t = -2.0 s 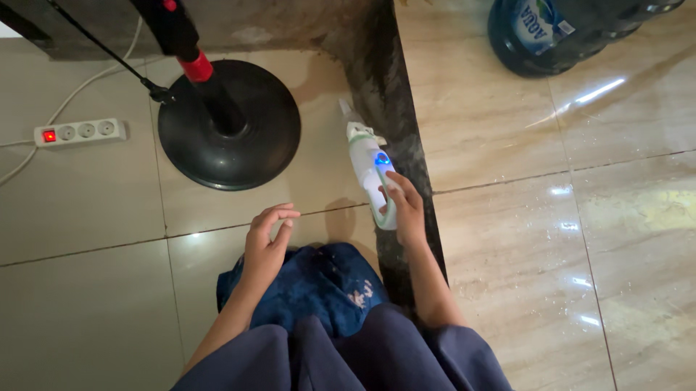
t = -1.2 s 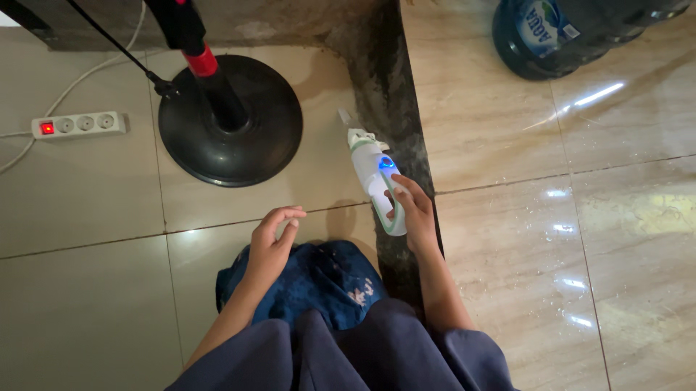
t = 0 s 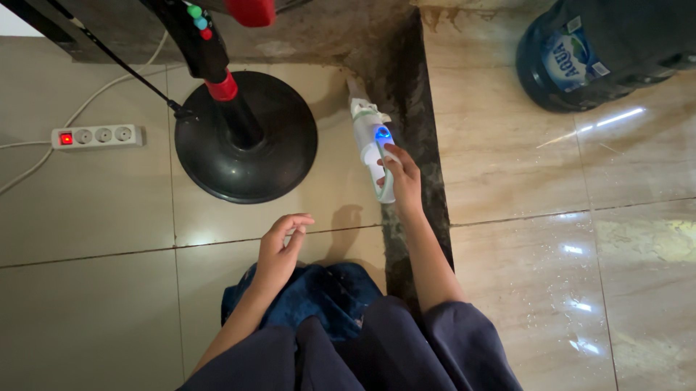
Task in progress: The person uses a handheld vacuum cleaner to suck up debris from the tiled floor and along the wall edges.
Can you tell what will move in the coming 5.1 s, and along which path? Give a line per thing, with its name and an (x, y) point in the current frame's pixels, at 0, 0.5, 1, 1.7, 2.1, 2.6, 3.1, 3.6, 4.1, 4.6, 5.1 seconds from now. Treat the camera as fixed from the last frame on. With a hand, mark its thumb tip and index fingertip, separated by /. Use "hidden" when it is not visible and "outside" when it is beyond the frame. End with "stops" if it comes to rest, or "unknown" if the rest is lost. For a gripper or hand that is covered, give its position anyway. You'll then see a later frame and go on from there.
white handheld vacuum cleaner: (373, 143) (372, 134) (369, 135) (362, 140) (358, 136) (356, 136) (353, 142) (349, 134) (351, 148) (364, 184) (369, 218)
left hand: (303, 226)/(310, 221) (302, 224)/(310, 219) (302, 223)/(309, 217) (301, 223)/(309, 216) (300, 222)/(307, 216) (300, 222)/(307, 216) (297, 220)/(304, 214) (289, 214)/(296, 207) stops
right hand: (389, 159)/(385, 147) (387, 152)/(385, 138) (384, 153)/(381, 140) (378, 158)/(375, 145) (373, 155)/(370, 141) (372, 155)/(368, 142) (369, 162)/(365, 148) (367, 152)/(362, 140) (369, 167)/(365, 154) (386, 204)/(380, 193) (397, 242)/(390, 230)

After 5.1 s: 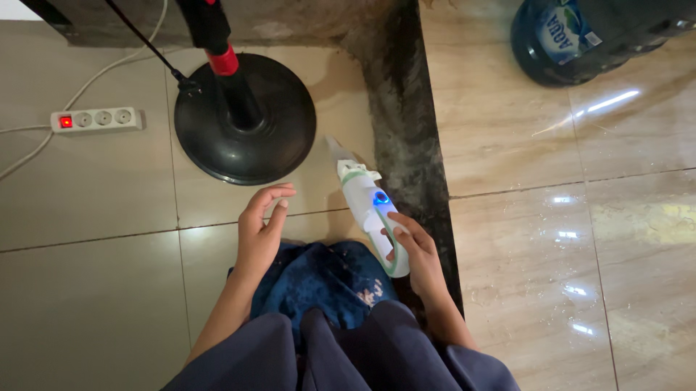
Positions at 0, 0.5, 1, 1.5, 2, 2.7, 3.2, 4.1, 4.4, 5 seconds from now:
white handheld vacuum cleaner: (369, 204) (360, 194) (353, 173) (344, 147) (335, 127) (328, 115) (343, 150) (359, 187) (359, 172) (354, 144)
left hand: (285, 200)/(292, 193) (285, 200)/(292, 193) (281, 198)/(287, 190) (285, 194)/(291, 186) (288, 186)/(294, 178) (292, 181)/(298, 172) (293, 185)/(299, 175) (292, 191)/(298, 182) (284, 193)/(292, 183) (282, 193)/(290, 185)
right hand: (397, 228)/(390, 216) (386, 218)/(379, 205) (377, 194)/(370, 184) (371, 166)/(363, 155) (364, 144)/(355, 134) (362, 127)/(350, 119) (370, 170)/(362, 159) (375, 214)/(373, 195) (375, 197)/(374, 179) (371, 165)/(370, 148)

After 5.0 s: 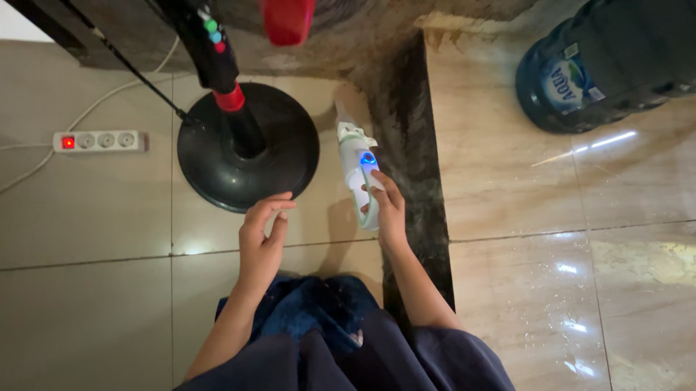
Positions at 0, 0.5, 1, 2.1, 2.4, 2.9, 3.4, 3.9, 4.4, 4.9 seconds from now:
white handheld vacuum cleaner: (358, 166) (352, 155) (362, 164) (384, 217) (387, 242) (376, 270) (366, 249) (371, 255) (401, 285) (401, 272)
left hand: (284, 214)/(293, 206) (283, 213)/(291, 203) (281, 214)/(288, 206) (283, 227)/(291, 218) (284, 232)/(293, 225) (292, 241)/(300, 235) (293, 247)/(301, 241) (296, 251)/(306, 245) (306, 254)/(315, 249) (310, 260)/(317, 255)
right hand: (374, 188)/(373, 171) (363, 179)/(363, 163) (370, 190)/(372, 174) (402, 248)/(401, 229) (411, 276)/(406, 255) (402, 309)/(395, 286) (387, 283)/(382, 264) (393, 288)/(391, 266) (427, 323)/(424, 299) (421, 307)/(420, 286)

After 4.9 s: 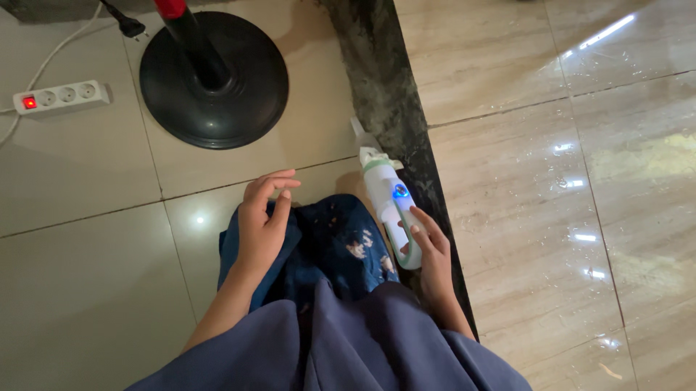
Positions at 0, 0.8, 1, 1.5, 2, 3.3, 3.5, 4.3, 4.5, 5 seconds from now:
white handheld vacuum cleaner: (388, 197) (376, 215) (364, 219) (328, 211) (310, 196) (308, 207) (348, 198) (500, 113) (508, 84) (506, 37)
left hand: (288, 191)/(295, 186) (247, 190)/(253, 182) (226, 193)/(234, 184) (184, 209)/(190, 199) (159, 229)/(163, 218) (207, 222)/(212, 213) (249, 214)/(255, 207) (399, 140)/(410, 134) (412, 126)/(423, 119) (412, 109)/(423, 103)
right hand: (412, 227)/(410, 207) (416, 242)/(406, 227) (406, 243)/(394, 231) (381, 225)/(365, 216) (367, 196)/(350, 192) (363, 214)/(346, 206) (407, 221)/(394, 208) (544, 171)/(532, 149) (545, 139)/(536, 119) (540, 78)/(529, 64)

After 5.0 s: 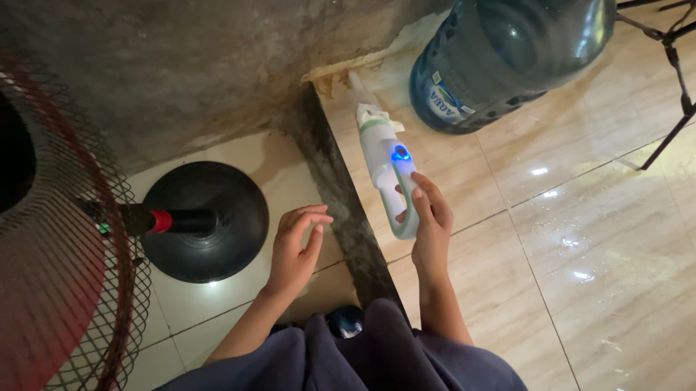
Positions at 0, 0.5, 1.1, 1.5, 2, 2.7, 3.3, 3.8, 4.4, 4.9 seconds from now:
white handheld vacuum cleaner: (386, 159) (387, 160) (411, 219) (425, 245) (432, 228) (450, 255) (464, 302) (412, 327) (341, 358) (369, 328)
left hand: (319, 226)/(327, 220) (314, 227)/(322, 221) (320, 218)/(330, 216) (326, 223)/(335, 221) (325, 223)/(334, 222) (383, 230)/(391, 228) (398, 239)/(407, 238) (388, 222)/(395, 225) stops
right hand: (417, 189)/(412, 174) (416, 191)/(411, 175) (435, 270)/(442, 247) (446, 294)/(458, 275) (445, 268)/(459, 255) (467, 301)/(477, 285) (473, 360)/(485, 346) outside outside outside/(360, 385)

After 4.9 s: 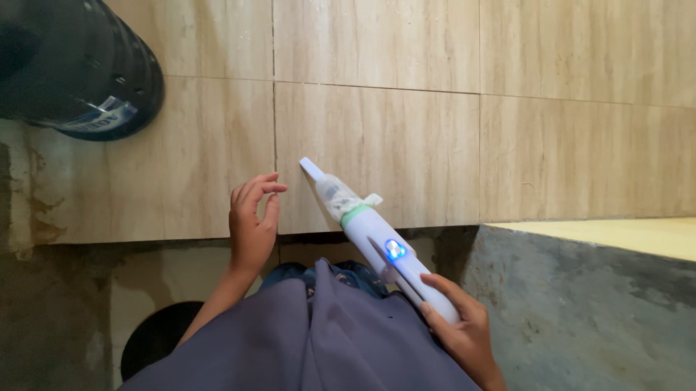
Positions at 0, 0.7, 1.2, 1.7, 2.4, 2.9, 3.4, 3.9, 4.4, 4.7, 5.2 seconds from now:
white handheld vacuum cleaner: (382, 245) (365, 200) (386, 224) (399, 254) (409, 263) (387, 229) (370, 203) (366, 190) (389, 227) (402, 247) (414, 262)
left hand: (275, 195)/(281, 189) (268, 198)/(274, 192) (268, 197)/(275, 191) (274, 192)/(280, 187) (274, 189)/(281, 183) (272, 188)/(280, 183) (270, 191)/(278, 185) (272, 194)/(281, 187) (281, 190)/(289, 185) (283, 189)/(293, 185) (289, 194)/(298, 189)
right hand: (423, 306)/(426, 279) (399, 250)/(401, 225) (431, 281)/(431, 253) (451, 319)/(448, 287) (461, 329)/(460, 296) (427, 289)/(431, 261) (393, 253)/(401, 229) (388, 237)/(397, 214) (419, 280)/(427, 256) (435, 305)/(443, 278) (446, 315)/(457, 292)

